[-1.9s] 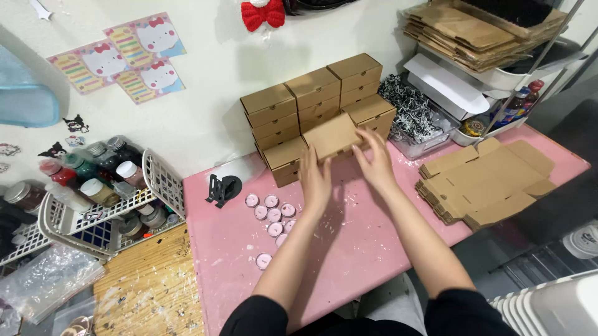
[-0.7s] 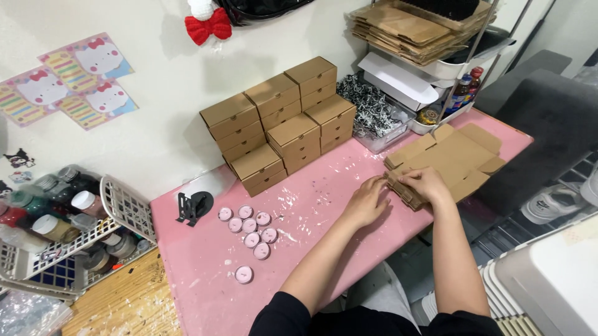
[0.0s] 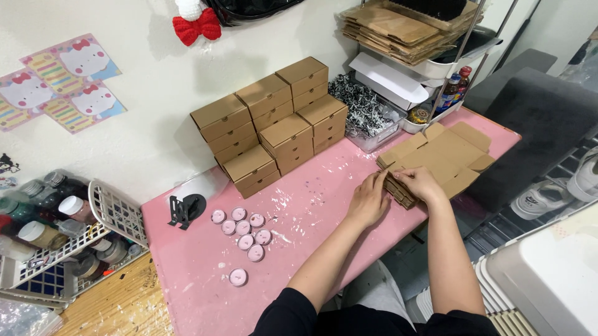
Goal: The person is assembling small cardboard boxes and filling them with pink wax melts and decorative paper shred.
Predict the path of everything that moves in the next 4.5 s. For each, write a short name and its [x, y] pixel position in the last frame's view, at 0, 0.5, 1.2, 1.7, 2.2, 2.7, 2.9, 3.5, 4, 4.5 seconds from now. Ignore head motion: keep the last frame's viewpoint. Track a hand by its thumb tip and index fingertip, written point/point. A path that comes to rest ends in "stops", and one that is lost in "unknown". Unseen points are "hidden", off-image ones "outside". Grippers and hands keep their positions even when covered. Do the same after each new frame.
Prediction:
foldable brown cardboard box: [437, 159] [440, 140] [278, 184] [306, 188] [326, 189] [316, 185] [317, 189] [335, 206] [346, 201] [346, 201]
bunch of black and white paper shred: hidden hidden hidden [365, 113] [365, 113] [365, 113] [365, 113] [365, 113] [365, 113] [378, 105]
left hand: [389, 199]/[384, 170] [393, 194]/[390, 182] [272, 196]/[249, 172] [278, 197]/[264, 178] [322, 257]/[297, 173] [310, 212]/[286, 190] [310, 219]/[290, 191] [318, 222]/[305, 194] [339, 182]/[329, 161] [374, 132]/[369, 110]
right hand: [395, 174]/[395, 175] [418, 159]/[421, 155] [366, 211]/[364, 166] [342, 203]/[343, 170] [348, 195]/[351, 172] [338, 209]/[345, 174] [342, 210]/[341, 175] [358, 220]/[357, 192] [380, 131]/[396, 109] [388, 106]/[385, 100]

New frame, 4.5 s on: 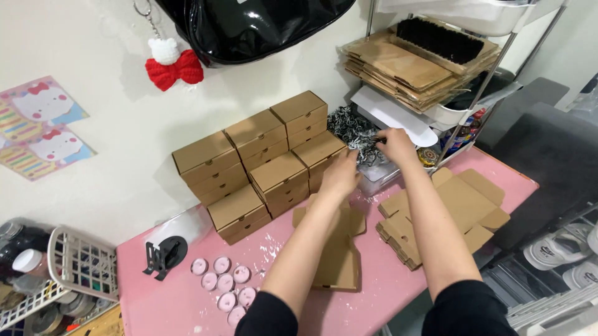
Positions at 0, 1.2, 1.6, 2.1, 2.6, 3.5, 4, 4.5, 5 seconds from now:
bunch of black and white paper shred: [365, 149] [314, 183] [313, 258] [290, 315] outside stops
sheer drawstring pouch: hidden hidden hidden [176, 237] [169, 237] [195, 212] [263, 259] [247, 286] [240, 303]
left hand: [360, 177]/[356, 153] [308, 165]/[318, 150] [316, 221]/[324, 210] [309, 271]/[315, 257] [216, 227]/[213, 230] [196, 217]/[190, 219] [267, 258]/[257, 246] [251, 252]/[245, 231] [264, 277]/[255, 258]
right hand: [378, 146]/[375, 140] [374, 163]/[371, 143] [340, 233]/[335, 227] [335, 270]/[332, 259] [322, 269]/[323, 248] [309, 261]/[312, 247] [289, 248]/[295, 227] [273, 279]/[282, 246] [275, 283]/[273, 267]

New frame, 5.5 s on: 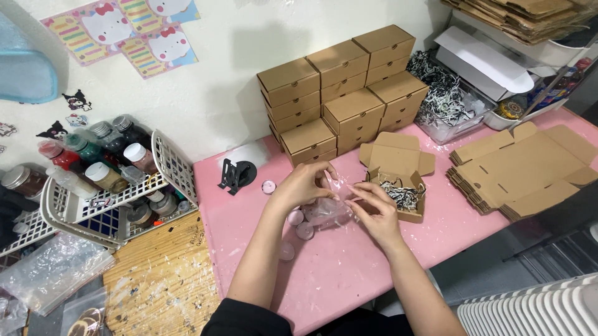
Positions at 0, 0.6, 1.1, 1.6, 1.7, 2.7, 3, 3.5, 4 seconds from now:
sheer drawstring pouch: [330, 206] [338, 215] [346, 215] [336, 193] [327, 185] [336, 199] [338, 204] [348, 184] [396, 179]
round pink wax melt: [312, 214] [312, 214] [312, 214] [312, 214] [312, 214] [342, 176] [349, 181] [350, 185] [399, 184]
left hand: [337, 200]/[331, 181] [339, 201]/[347, 190] [344, 201]/[344, 193] [325, 181]/[323, 178] [318, 172]/[314, 167] [335, 198]/[336, 190] [339, 196]/[340, 187] [347, 173]/[344, 167] [368, 176]/[367, 173]
right hand: [348, 205]/[349, 187] [348, 206]/[350, 200] [354, 203]/[355, 186] [346, 210]/[343, 203] [337, 217]/[335, 202] [357, 185]/[336, 164] [356, 180]/[342, 168] [370, 191]/[367, 172] [422, 179]/[421, 178]

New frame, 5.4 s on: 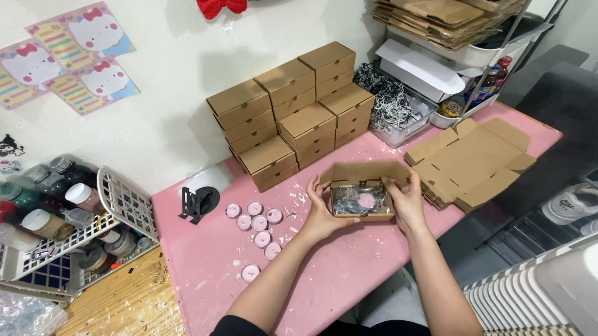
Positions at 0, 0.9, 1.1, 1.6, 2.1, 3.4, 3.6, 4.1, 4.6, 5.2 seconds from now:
foldable brown cardboard box: [363, 196] [355, 190] [357, 191] [355, 191] [354, 194] [315, 170] [270, 153] [265, 147] [265, 142] [265, 142]
left hand: [358, 220]/[320, 177] [354, 213]/[322, 175] [353, 212]/[325, 182] [351, 210]/[324, 186] [352, 210]/[321, 179] [314, 196]/[292, 159] [271, 175]/[240, 148] [264, 162]/[236, 150] [370, 181]/[366, 161] [419, 193]/[419, 182]
right hand: [386, 180]/[394, 171] [379, 192]/[383, 174] [386, 190]/[385, 184] [377, 193]/[384, 167] [372, 196]/[379, 173] [335, 190]/[332, 168] [299, 161]/[294, 147] [301, 155]/[298, 126] [413, 169]/[426, 154] [435, 160]/[437, 158]

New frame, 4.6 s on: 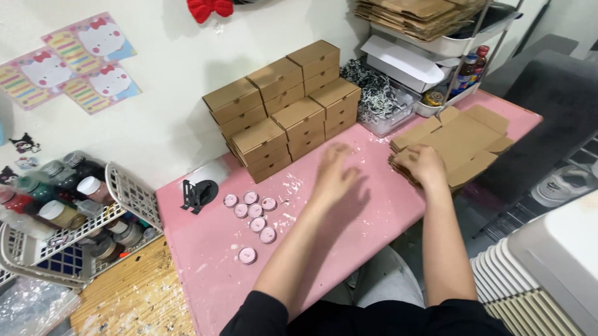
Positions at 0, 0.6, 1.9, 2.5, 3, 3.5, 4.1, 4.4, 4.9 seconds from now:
foldable brown cardboard box: [453, 144] [449, 139] [322, 156] [316, 152] [317, 151] [340, 172] [342, 183] stops
left hand: [356, 170]/[351, 152] [404, 181]/[404, 171] [305, 177]/[284, 140] [311, 189]/[283, 139] [311, 177]/[295, 159] [316, 190]/[311, 175] [335, 166]/[330, 154] [365, 128]/[362, 116] [373, 100]/[377, 95]
right hand: [398, 159]/[410, 145] [416, 149]/[419, 147] [359, 170]/[360, 140] [345, 176]/[349, 140] [334, 173]/[348, 147] [361, 161]/[365, 142] [399, 101]/[417, 85] [378, 115]/[391, 100] [385, 90]/[386, 80]

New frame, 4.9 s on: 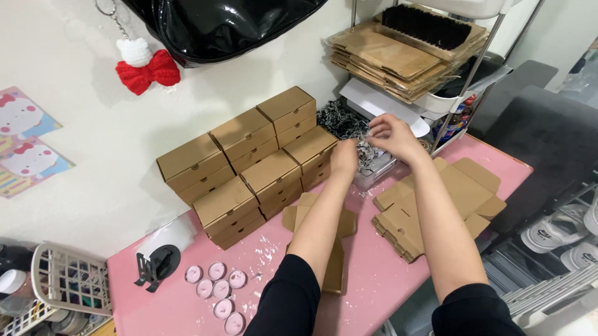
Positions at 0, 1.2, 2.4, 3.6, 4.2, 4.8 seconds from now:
bunch of black and white paper shred: [368, 151] [359, 146] [302, 201] [318, 264] [319, 271] [304, 274]
left hand: [355, 150]/[359, 145] [352, 149]/[350, 147] [301, 197]/[310, 190] [310, 281]/[311, 272] [307, 287]/[310, 275] [228, 261]/[217, 245]
right hand: [367, 143]/[368, 130] [369, 142]/[369, 117] [322, 205]/[316, 171] [316, 194]/[317, 193] [277, 221]/[277, 206] [269, 255]/[265, 252]

